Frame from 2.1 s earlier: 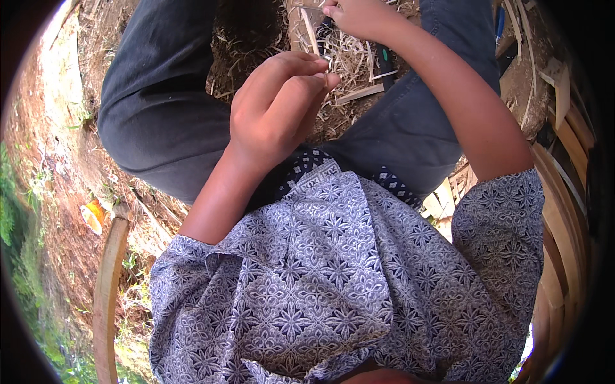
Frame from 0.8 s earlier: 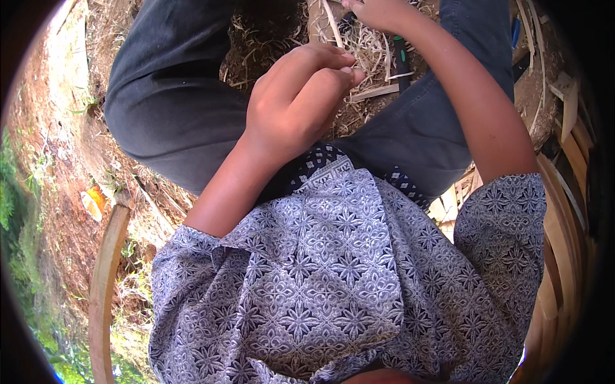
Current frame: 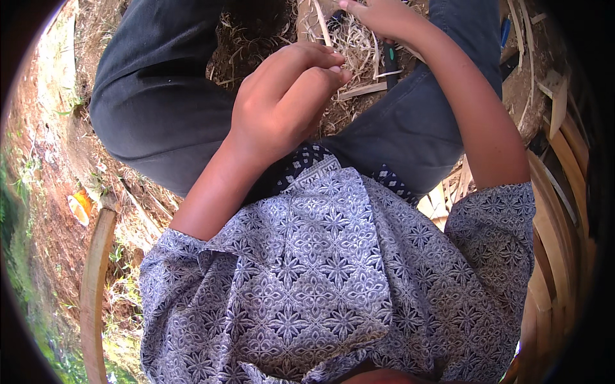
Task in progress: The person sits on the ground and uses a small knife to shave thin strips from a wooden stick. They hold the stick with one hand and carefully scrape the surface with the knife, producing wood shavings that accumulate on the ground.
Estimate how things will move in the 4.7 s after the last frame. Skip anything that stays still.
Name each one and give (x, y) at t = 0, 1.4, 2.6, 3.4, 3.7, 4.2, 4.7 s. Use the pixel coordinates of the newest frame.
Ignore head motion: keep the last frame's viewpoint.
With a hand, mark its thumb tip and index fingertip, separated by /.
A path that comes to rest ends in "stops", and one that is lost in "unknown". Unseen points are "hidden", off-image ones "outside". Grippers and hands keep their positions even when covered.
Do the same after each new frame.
thin wooden stick: (324, 26) (326, 28) (330, 31) (338, 30) (338, 33) (341, 31) (334, 38)
small knife with wooden handle: (335, 3) (332, 0) (326, 6) outside (323, 4) (327, 13) (331, 24)
left hand: (335, 71)/(329, 74) (336, 81)/(342, 79) (334, 80)/(339, 78) (339, 77)/(339, 80) (339, 76)/(333, 79) (343, 77)/(336, 79) (333, 68)/(326, 72)
right hand: (342, 4)/(344, 7) (345, 0)/outside (337, 6)/(339, 5) (331, 2)/(334, 4) (353, 11)/(354, 10) (337, 3)/outside (348, 28)/(351, 30)

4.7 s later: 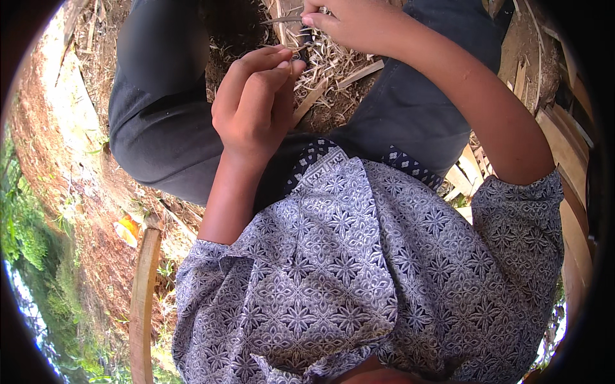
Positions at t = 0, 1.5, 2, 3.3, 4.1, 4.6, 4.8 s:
thin wooden stick: (283, 34) (281, 32) (288, 30) (268, 35) (268, 32) stops
small knife with wooden handle: (294, 18) (287, 14) outside (266, 16) (270, 10) (280, 16) (272, 15)
left hand: (297, 61)/(286, 68) (288, 55)/(275, 67) (294, 56)/(279, 69) (272, 54)/(257, 68) (269, 50)/(260, 60) (260, 54)/(249, 65) (268, 54)/(256, 65)
right hand: (310, 17)/(317, 17) (302, 11)/(304, 10) outside (280, 14)/(284, 13) (285, 8)/(290, 8) (294, 13)/(297, 13) (288, 14)/(289, 13)

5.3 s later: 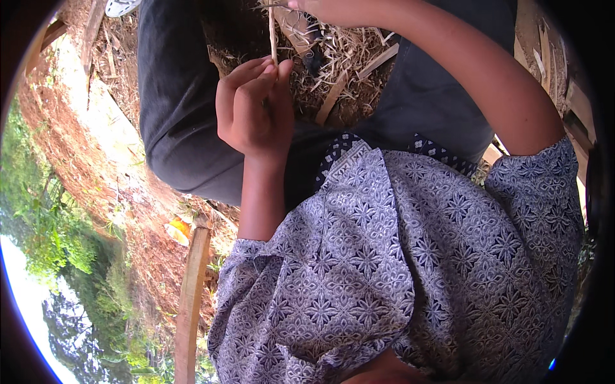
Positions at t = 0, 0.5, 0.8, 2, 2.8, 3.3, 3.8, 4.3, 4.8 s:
thin wooden stick: (273, 38) (278, 32) (271, 35) (269, 32) (242, 44) (261, 39) (302, 4) (270, 20) (281, 17)
small knife with wooden handle: (283, 6) outside (287, 17) outside (387, 17) (375, 20) (372, 23) (314, 15) (371, 27)
left hand: (288, 58)/(275, 70) (292, 57)/(278, 70) (286, 56)/(267, 71) (276, 52)/(262, 72) (136, 107)/(150, 107) (146, 39)/(162, 42) (316, 54)/(291, 28) (280, 43)/(268, 38) (296, 44)/(291, 38)
right hand: outside outside (299, 15)/(305, 13) outside outside (324, 46)/(318, 19) (325, 23)/(332, 9) (273, 19)/(283, 14) (329, 9)/(326, 2)

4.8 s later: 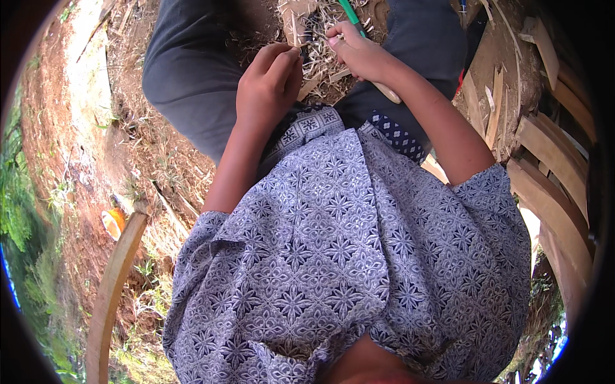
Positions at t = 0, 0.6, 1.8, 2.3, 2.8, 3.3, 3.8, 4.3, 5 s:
small knife with wooden handle: (357, 63) (310, 29) (311, 20) (311, 21) (372, 74) (361, 61) (370, 62) (381, 65) (375, 60)
left hand: (297, 59)/(297, 52) (311, 68)/(311, 60) (290, 61)/(296, 52) (298, 61)/(307, 52) (305, 66)/(316, 52) (305, 64)/(314, 52) (308, 63)/(317, 49) (306, 68)/(317, 49) (305, 70)/(321, 54)
right hand: (329, 40)/(327, 35) (314, 30)/(315, 25) (315, 23)/(317, 23) (314, 24)/(316, 23) (322, 38)/(325, 39) (323, 27)/(328, 27) (320, 28)/(324, 28) (328, 26)/(332, 26) (324, 24)/(329, 26)

